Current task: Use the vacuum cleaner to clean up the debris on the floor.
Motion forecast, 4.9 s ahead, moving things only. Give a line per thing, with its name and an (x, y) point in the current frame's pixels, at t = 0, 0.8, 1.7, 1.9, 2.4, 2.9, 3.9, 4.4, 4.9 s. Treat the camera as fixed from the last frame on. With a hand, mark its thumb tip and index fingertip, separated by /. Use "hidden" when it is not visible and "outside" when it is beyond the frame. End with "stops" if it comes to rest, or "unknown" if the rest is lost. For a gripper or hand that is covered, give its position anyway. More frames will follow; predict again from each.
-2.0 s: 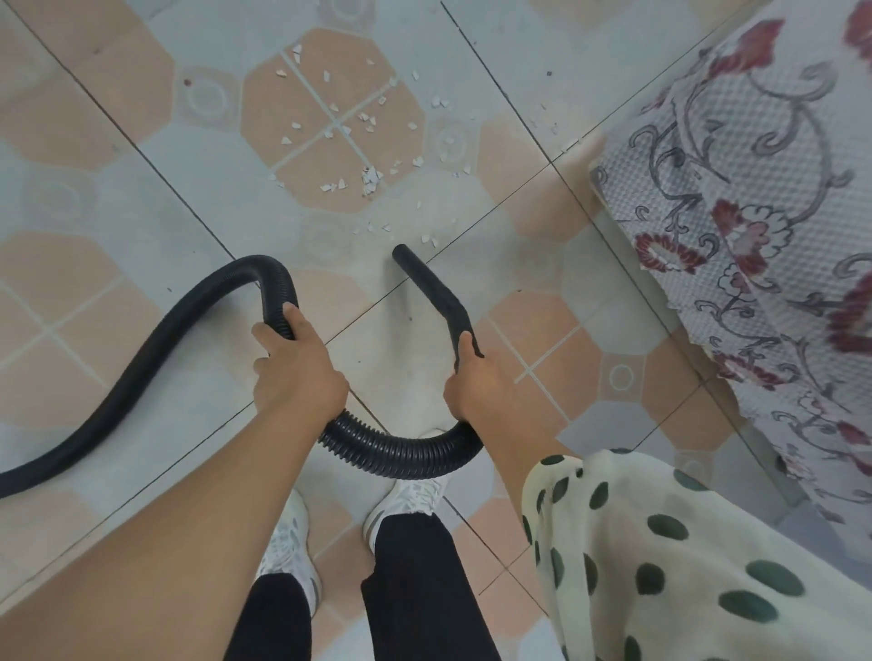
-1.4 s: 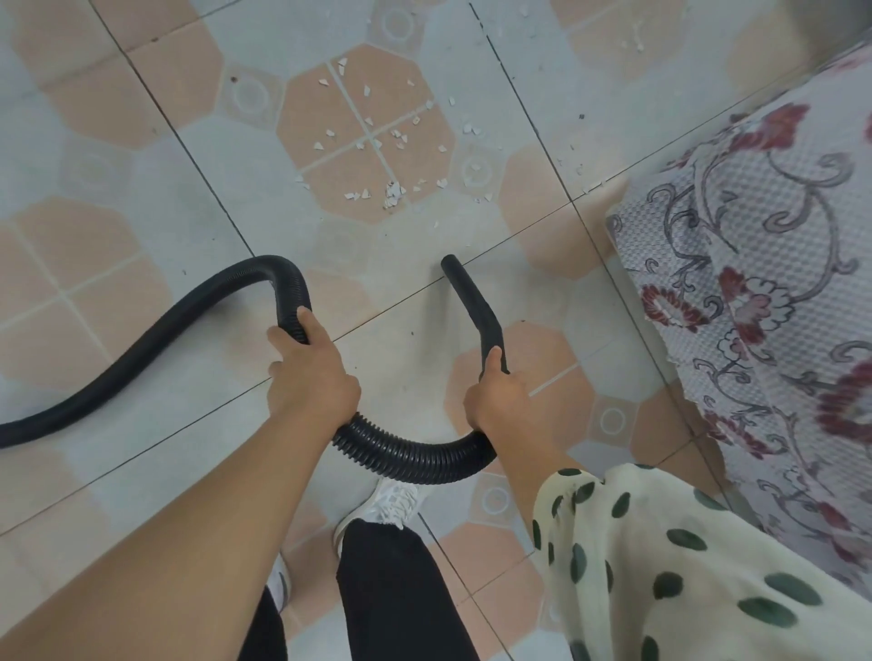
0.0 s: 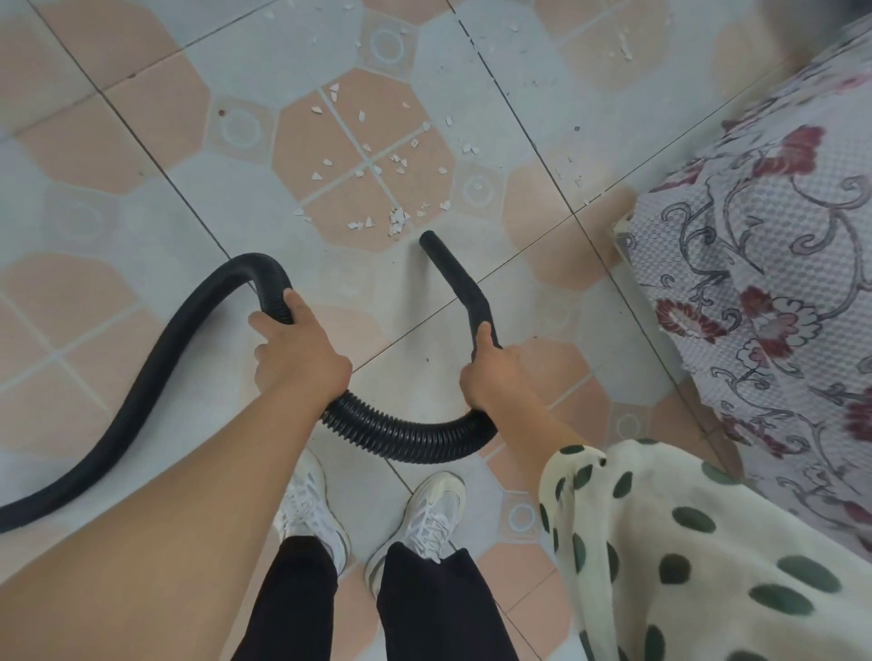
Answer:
black vacuum hose with nozzle: (409, 442) (332, 427) (350, 379) (371, 356) (449, 366) (467, 320) (489, 319) (487, 303) (484, 291)
left hand: (326, 362)/(282, 288) (236, 353)/(189, 269) (256, 306)/(203, 235) (275, 289)/(221, 220) (367, 283)/(322, 216) (393, 235)/(349, 169) (427, 227)/(391, 161) (433, 197)/(402, 129) (429, 190)/(396, 122)
right hand: (476, 368)/(489, 319) (392, 340)/(401, 292) (431, 305)/(450, 255) (447, 284)/(462, 235) (517, 301)/(527, 257) (537, 268)/(552, 226) (560, 286)/(592, 243) (567, 291)/(595, 271) (583, 271)/(584, 253)

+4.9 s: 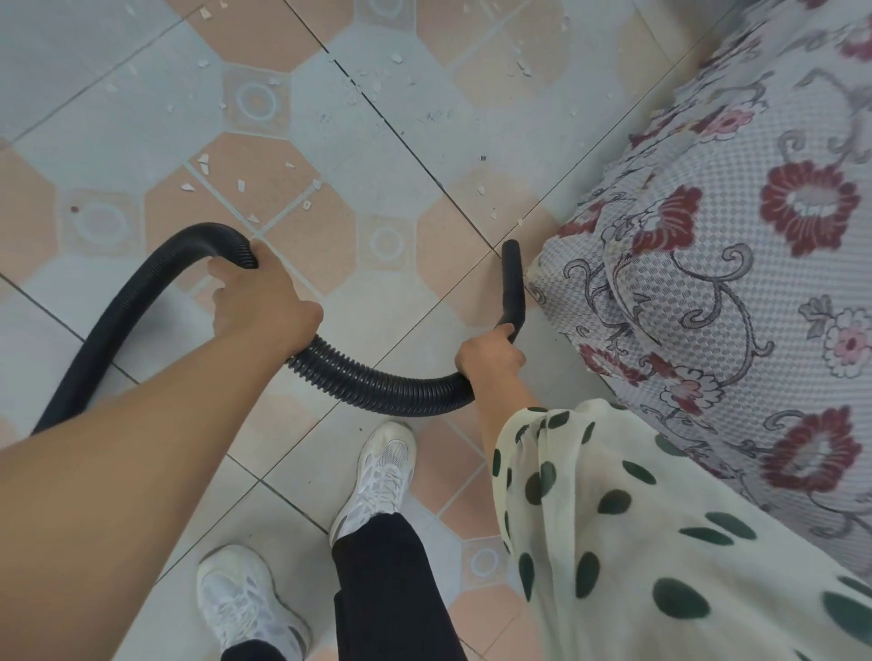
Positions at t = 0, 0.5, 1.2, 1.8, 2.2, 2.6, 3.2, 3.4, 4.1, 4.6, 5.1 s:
black vacuum hose with nozzle: (384, 393) (380, 375) (373, 381) (366, 363) (355, 363) (357, 354) (324, 376) (311, 382) (224, 409) (142, 402) (66, 413)
left hand: (296, 306)/(247, 235) (288, 297)/(233, 229) (283, 297)/(224, 228) (282, 282)/(237, 217) (280, 275)/(235, 210) (272, 266)/(235, 199) (184, 305)/(238, 272) (166, 297)/(209, 275) (75, 354)/(94, 334) outside outside
right hand: (491, 343)/(495, 316) (474, 332)/(502, 308) (473, 332)/(481, 301) (465, 333)/(493, 314) (464, 332)/(491, 314) (465, 321)/(492, 306) (420, 308)/(432, 267) (400, 302)/(410, 259) (319, 300)/(321, 250) (230, 273)/(229, 224) (136, 275)/(126, 225)

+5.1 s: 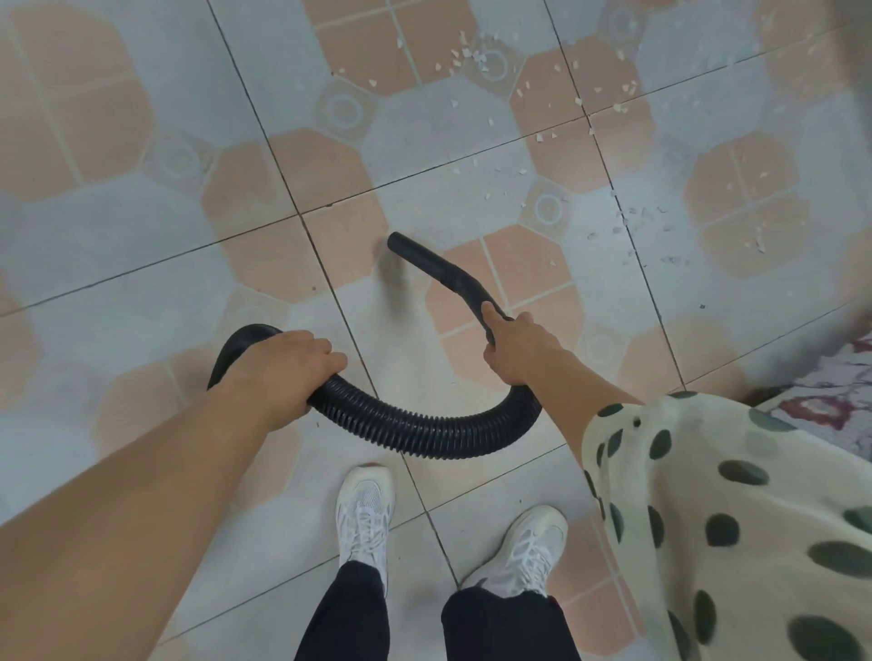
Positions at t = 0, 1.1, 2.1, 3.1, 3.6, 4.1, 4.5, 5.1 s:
black vacuum hose with nozzle: (422, 433) (520, 452) (644, 394) (629, 354) (630, 312) (616, 316) (568, 331) (507, 319)
left hand: (315, 389)/(335, 374) (417, 366)/(445, 358) (569, 291)/(591, 293) (568, 255)/(585, 259) (569, 223)/(585, 228) (546, 220)/(564, 226) (492, 233)/(510, 239) (406, 235)/(430, 238)
right hand: (490, 342)/(488, 299) (611, 397)/(618, 355) (725, 372)/(736, 335) (727, 359)/(739, 334) (726, 304)/(739, 281) (699, 291)/(706, 263) (648, 294)/(656, 260) (591, 271)/(599, 236)

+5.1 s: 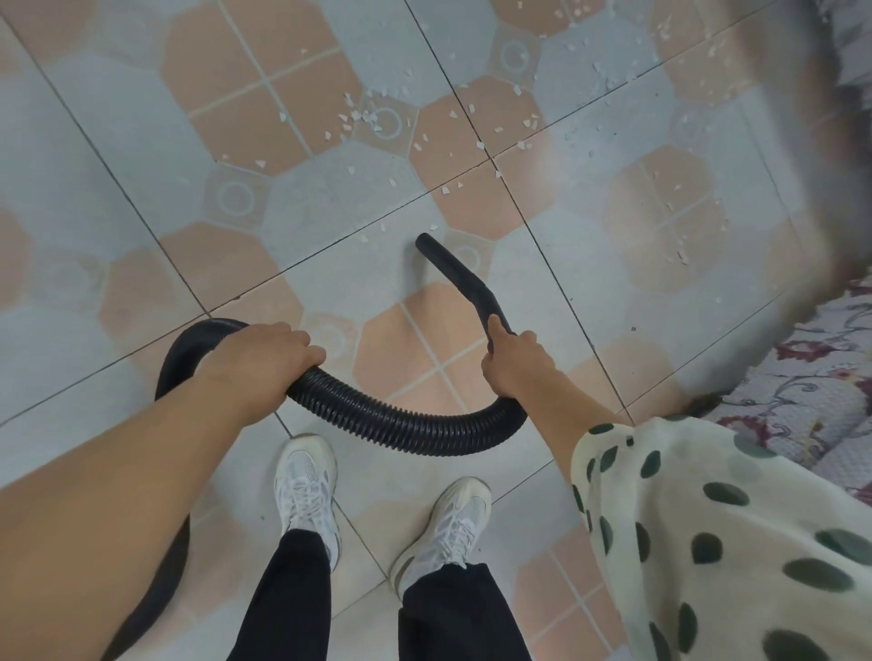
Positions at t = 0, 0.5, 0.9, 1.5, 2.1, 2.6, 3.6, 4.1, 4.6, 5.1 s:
black vacuum hose with nozzle: (406, 431) (408, 367) (390, 421) (382, 401) (327, 322) (373, 225) (304, 218) (294, 216) (279, 269) (216, 280)
left hand: (283, 375)/(311, 369) (284, 332)/(309, 322) (261, 374)/(293, 361) (245, 358)/(272, 344) (174, 270)/(208, 257) (225, 187)/(250, 173) (150, 180)/(179, 168) (132, 181)/(162, 168) (111, 234)/(148, 220) (37, 259)/(71, 244)
right hand: (492, 356)/(499, 313) (501, 293)/(507, 253) (463, 334)/(465, 293) (474, 325)/(482, 287) (421, 247)/(423, 217) (455, 148)/(449, 118) (389, 135)/(384, 100) (368, 128)/(359, 97) (343, 180)/(334, 152) (284, 185)/(266, 155)

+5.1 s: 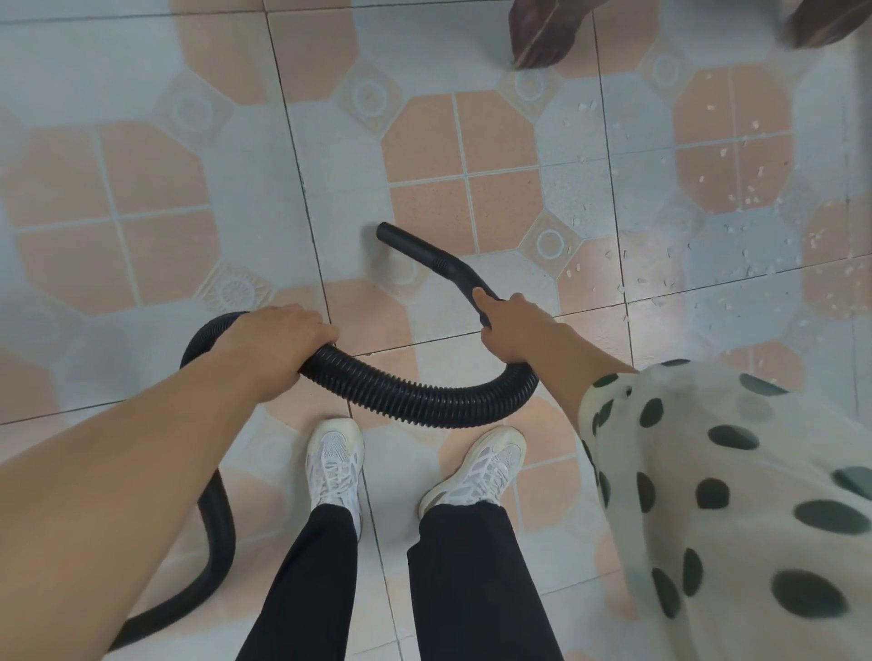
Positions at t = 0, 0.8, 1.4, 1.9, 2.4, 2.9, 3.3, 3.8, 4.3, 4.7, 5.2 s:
black vacuum hose with nozzle: (420, 403) (488, 432) (539, 431) (563, 456) (585, 458) (637, 426) (663, 433) (658, 371) (634, 400) (629, 345) (616, 296)
left hand: (300, 354)/(328, 348) (400, 350)/(424, 351) (471, 346)/(490, 348) (505, 366)/(523, 371) (533, 371)/(550, 375) (589, 345)/(604, 348) (610, 340)/(632, 349) (604, 295)/(634, 304) (583, 299)/(609, 317) (567, 257)/(597, 272) (545, 217)/(576, 230)
right hand: (491, 327)/(479, 287) (580, 412)/(603, 402) (638, 411)/(649, 411) (656, 432)/(668, 430) (681, 440)/(685, 442) (726, 399)/(729, 402) (735, 401)/(734, 396) (748, 347)/(750, 348) (706, 371)/(705, 365) (710, 310)/(711, 306) (699, 251)/(702, 250)

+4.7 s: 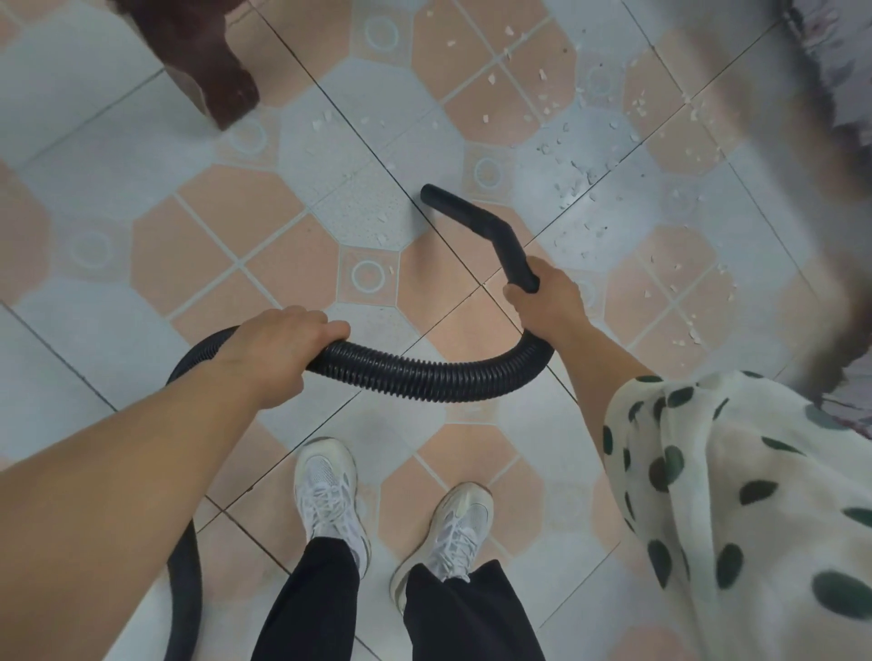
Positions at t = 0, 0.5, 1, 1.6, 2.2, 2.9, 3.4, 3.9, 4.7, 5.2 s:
black vacuum hose with nozzle: (433, 380) (393, 338) (350, 293) (401, 338) (423, 399) (461, 443) (483, 455) (514, 413) (553, 433) (585, 470)
left hand: (293, 347)/(339, 339) (243, 321)/(293, 308) (200, 297)/(244, 279) (251, 332)/(297, 315) (276, 389)/(319, 377) (313, 431)/(360, 418) (344, 417)/(388, 410) (408, 369)/(450, 359) (522, 422)/(558, 407) (557, 446)/(591, 442)
right hand: (512, 283)/(517, 273) (466, 230)/(474, 223) (412, 172)/(422, 162) (460, 219)/(467, 209) (462, 282)/(465, 263) (517, 335)/(519, 318) (572, 367)/(576, 363) (619, 364)/(621, 361) (620, 389)/(635, 395) (642, 439)/(671, 438)

